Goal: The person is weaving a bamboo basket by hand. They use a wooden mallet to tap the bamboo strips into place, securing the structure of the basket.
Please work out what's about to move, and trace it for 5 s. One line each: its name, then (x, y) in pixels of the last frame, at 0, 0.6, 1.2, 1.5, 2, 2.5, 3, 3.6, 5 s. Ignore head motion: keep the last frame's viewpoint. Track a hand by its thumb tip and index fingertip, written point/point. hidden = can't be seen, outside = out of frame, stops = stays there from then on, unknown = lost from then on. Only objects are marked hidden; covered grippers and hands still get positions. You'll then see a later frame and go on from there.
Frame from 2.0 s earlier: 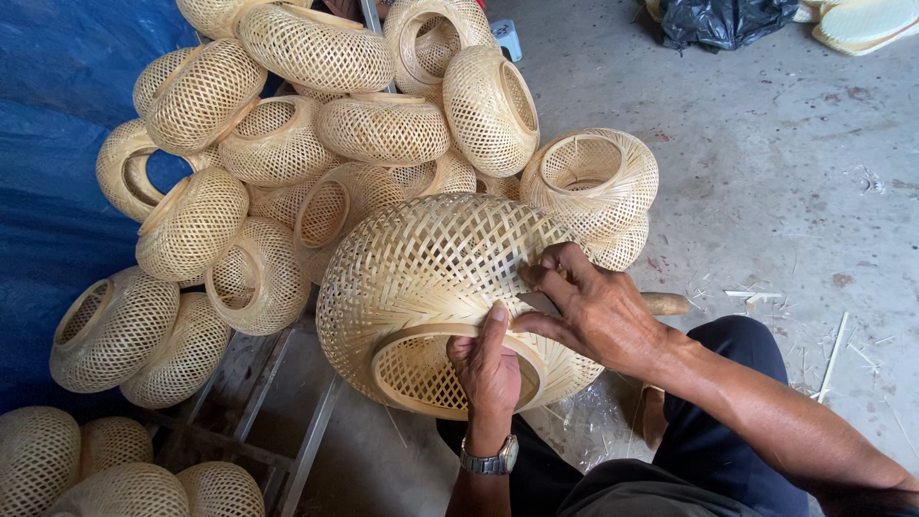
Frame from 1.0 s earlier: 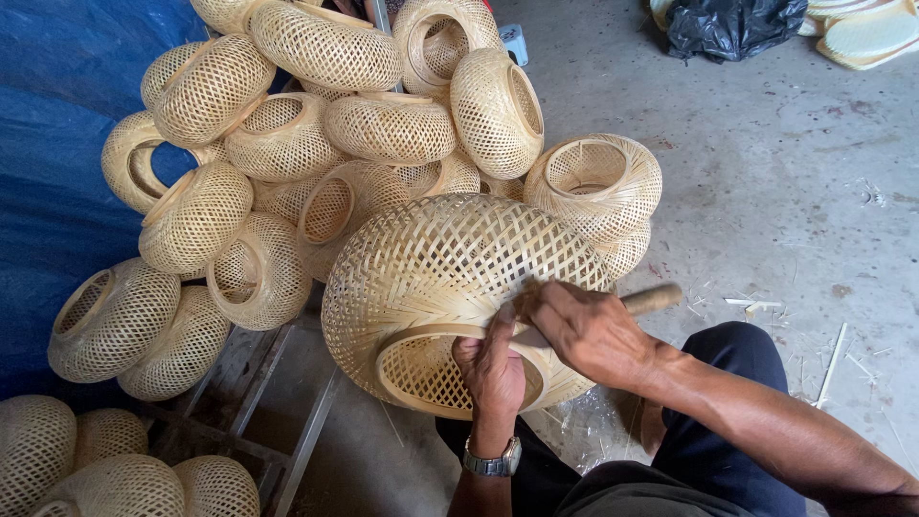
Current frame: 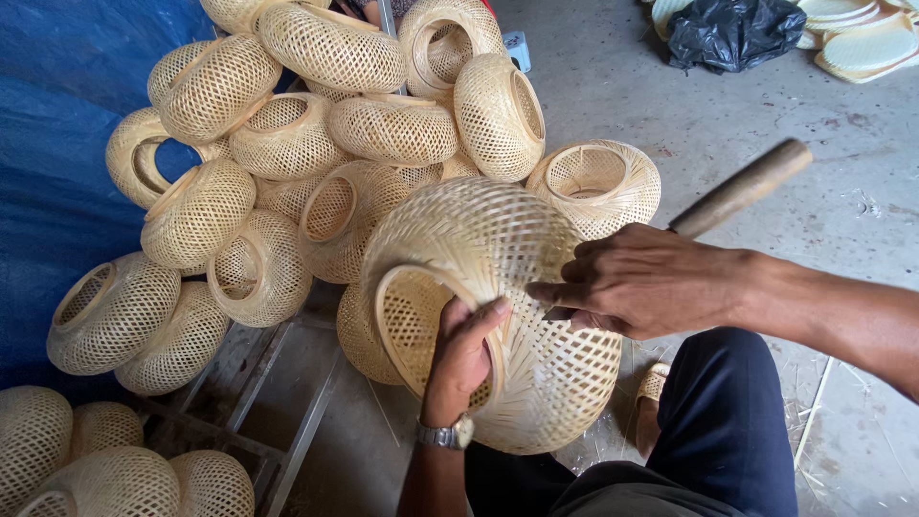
large woven bamboo basket: (488, 313) (519, 322) (521, 332) (528, 335) (484, 307) (481, 312) (479, 312) (480, 313) (475, 281)
knife with long wooden handle: (681, 230) (643, 224) (629, 235) (645, 249) (651, 298) (656, 336) (629, 299) (611, 277) (678, 357)
left hand: (500, 303)/(502, 289) (509, 307)/(520, 290) (516, 307)/(527, 301) (529, 313)/(534, 298) (475, 301)/(478, 276) (506, 325)/(483, 278) (513, 328)/(483, 283) (516, 335)/(485, 283) (444, 257)/(450, 237)
right hand: (576, 322)/(527, 289) (567, 345)/(516, 333) (563, 351)/(537, 344) (553, 282)/(493, 293) (641, 240)/(639, 214) (588, 309)/(591, 269) (564, 341)/(542, 301) (544, 356)/(531, 318) (627, 296)/(621, 273)

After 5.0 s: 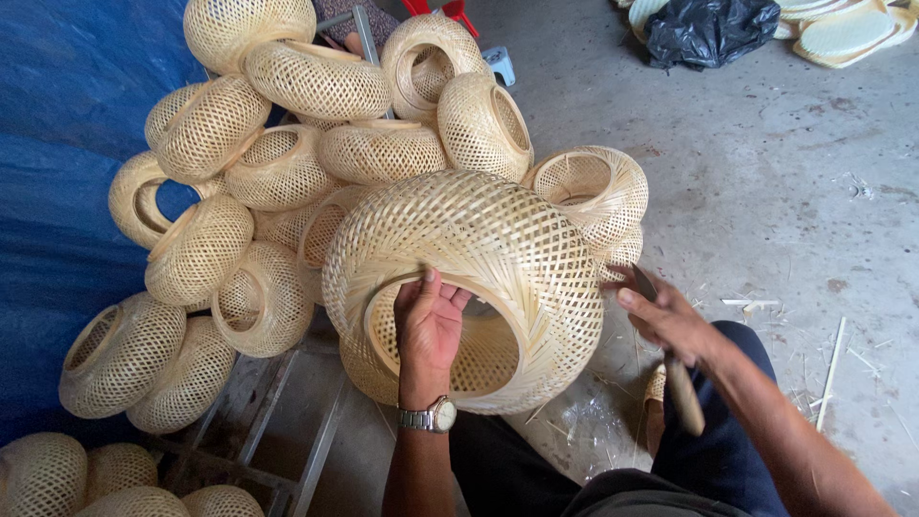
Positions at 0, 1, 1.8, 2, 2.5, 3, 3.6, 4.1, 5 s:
large woven bamboo basket: (461, 293) (517, 300) (497, 280) (490, 296) (453, 312) (446, 336) (439, 340) stops
knife with long wooden handle: (669, 352) (660, 385) (635, 395) (639, 393) (674, 343) (649, 341) (614, 339) (628, 322) (619, 337)
left hand: (429, 272)/(435, 252) (505, 260)/(521, 251) (519, 276)/(532, 257) (527, 284)/(536, 280) (466, 309)/(471, 287) (453, 324)/(475, 334) (451, 344)/(455, 324) (439, 345)/(447, 321) (455, 346)/(461, 328)
right hand: (614, 296)/(608, 273) (646, 314)/(625, 346) (630, 315)/(599, 336) (631, 313)/(597, 337) (657, 286)/(635, 282) (558, 351)/(551, 344) (553, 341)/(547, 327) (554, 332)/(554, 315) (560, 332)/(534, 310)

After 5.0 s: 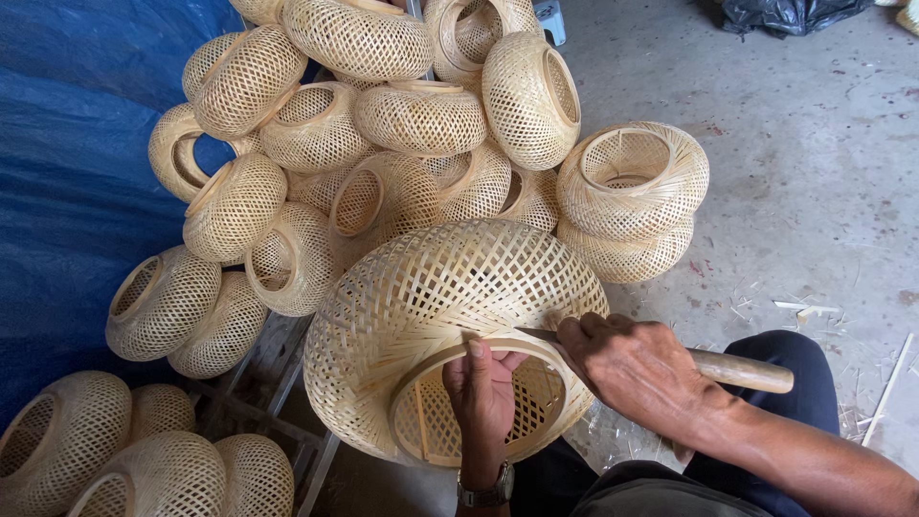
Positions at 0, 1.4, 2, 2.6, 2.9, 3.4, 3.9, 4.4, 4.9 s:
knife with long wooden handle: (655, 358) (658, 352) (639, 359) (642, 355) (635, 364) hidden hidden hidden hidden
left hand: (475, 346)/(483, 329) (475, 348)/(484, 328) (474, 345)/(485, 328) (466, 349)/(473, 323) (461, 346)/(471, 324) (474, 351)/(466, 322) (492, 351)/(467, 318) (530, 355)/(477, 313) (537, 347)/(491, 313)
right hand: (589, 344)/(563, 316) (594, 352)/(577, 327) (558, 347)/(562, 327) (558, 352)/(553, 317) (547, 347)/(549, 319) (559, 349)/(550, 325) (583, 304)/(578, 264) (561, 349)/(550, 320) (554, 346)/(547, 325)

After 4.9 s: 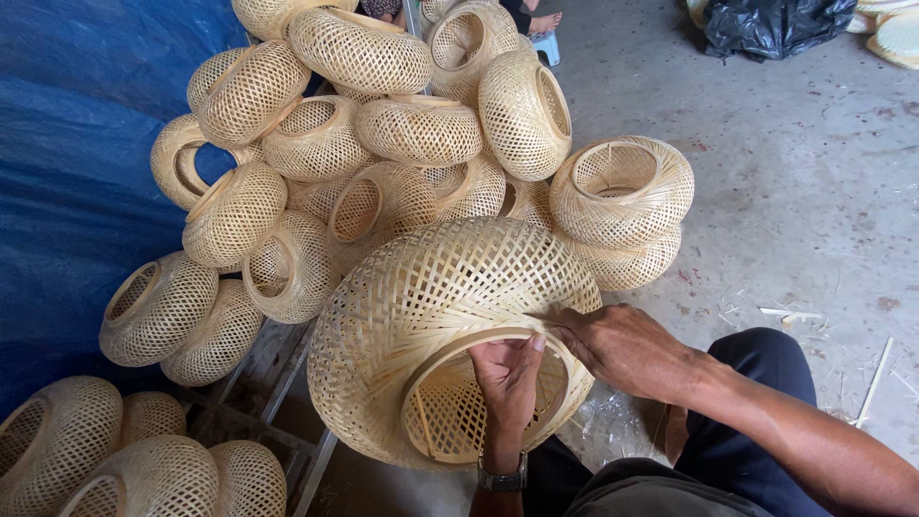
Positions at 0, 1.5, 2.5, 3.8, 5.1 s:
large woven bamboo basket: (454, 342) (445, 354) (443, 347) (441, 346) (435, 347)
knife with long wooden handle: hidden (612, 298) (645, 289) (600, 332) (597, 364)
left hand: (537, 341)/(492, 308) (539, 342)/(505, 318) (529, 344)/(492, 317) (478, 324)/(478, 318) (473, 321)/(474, 319)
right hand: (555, 336)/(547, 318) (549, 328)/(519, 310) (544, 324)/(574, 331) (536, 338)/(522, 316) (547, 350)/(537, 322)

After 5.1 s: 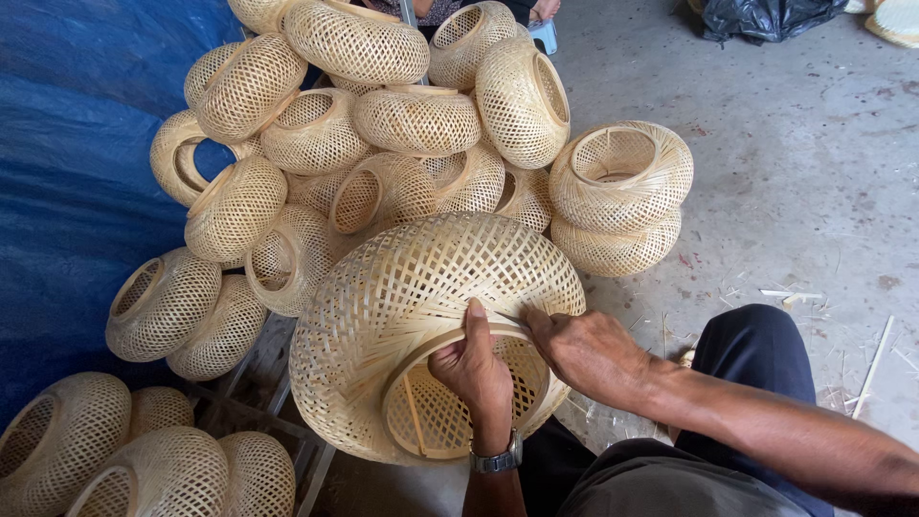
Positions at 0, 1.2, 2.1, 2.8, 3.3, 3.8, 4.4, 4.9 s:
knife with long wooden handle: (596, 349) (619, 345) (596, 319) (628, 280) (612, 336) (595, 379) (582, 367) (588, 377)
left hand: (473, 309)/(474, 308) (470, 314)/(469, 311) (468, 321)/(477, 323) (476, 326)/(476, 323) (463, 328)/(458, 325) (474, 323)/(469, 314) (469, 321)/(484, 340) (469, 329)/(470, 323)
right hand: (546, 336)/(536, 310) (556, 332)/(523, 305) (524, 332)/(490, 315) (536, 338)/(512, 329) (560, 341)/(534, 321) (530, 373)/(505, 330) (533, 373)/(508, 319) (529, 377)/(495, 327)

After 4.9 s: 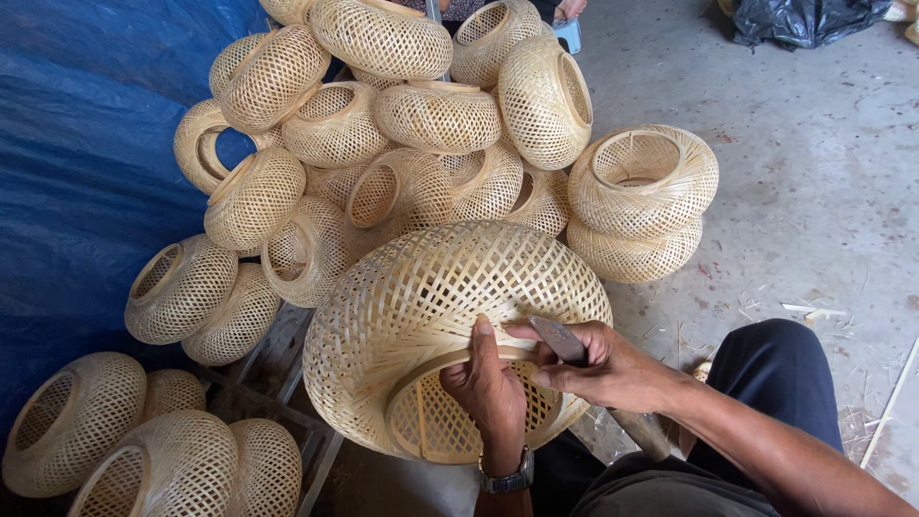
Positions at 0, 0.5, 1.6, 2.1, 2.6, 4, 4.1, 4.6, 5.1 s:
knife with long wooden handle: (600, 388) (603, 383) (600, 381) (600, 399) (585, 398) (570, 405) (569, 400) (577, 399) (562, 381)
left hand: (480, 331)/(481, 324) (490, 324)/(492, 315) (479, 317)/(480, 316) (482, 310)/(492, 318) (483, 316)/(485, 310) (482, 321)/(479, 314) (477, 311)/(488, 323) (479, 324)/(477, 319) (475, 321)/(479, 327)
right hand: (539, 384)/(507, 331) (546, 381)/(509, 326) (551, 385)/(524, 333) (558, 398)/(516, 324) (551, 398)/(520, 323) (547, 401)/(515, 323) (548, 405)/(511, 327) (545, 400)/(505, 333) (534, 391)/(498, 322)

